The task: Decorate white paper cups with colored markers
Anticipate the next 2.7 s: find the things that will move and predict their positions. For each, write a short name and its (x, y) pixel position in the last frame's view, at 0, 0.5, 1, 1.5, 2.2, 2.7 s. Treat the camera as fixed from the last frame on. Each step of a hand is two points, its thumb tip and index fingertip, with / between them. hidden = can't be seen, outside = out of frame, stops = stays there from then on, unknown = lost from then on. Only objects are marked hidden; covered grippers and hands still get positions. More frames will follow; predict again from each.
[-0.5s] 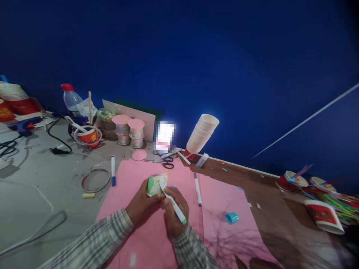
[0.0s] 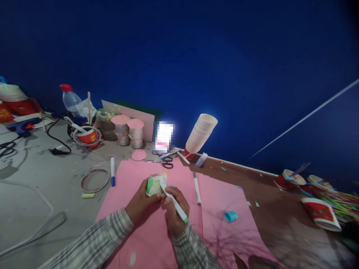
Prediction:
decorated paper cup with pink paper top: (156, 185) (155, 183) (151, 179) (148, 176) stops
white marker with green end: (176, 204) (178, 203) (183, 194) (179, 188) (182, 186) (182, 186)
left hand: (161, 196)/(157, 180) (160, 193)/(157, 179) (155, 187)/(153, 177) (153, 187)/(149, 175) unknown

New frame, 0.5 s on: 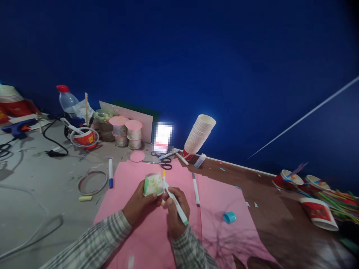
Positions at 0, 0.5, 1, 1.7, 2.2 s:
decorated paper cup with pink paper top: (154, 185) (149, 181) (146, 177) stops
white marker with green end: (177, 205) (182, 195) (177, 189) (181, 187) (181, 187)
left hand: (158, 194)/(155, 180) (153, 189)/(151, 178) (151, 189)/(147, 176) unknown
right hand: (170, 199)/(169, 190) (177, 192)/(178, 181) (174, 193)/(174, 177) (176, 190)/(176, 175) (175, 190)/(177, 175)

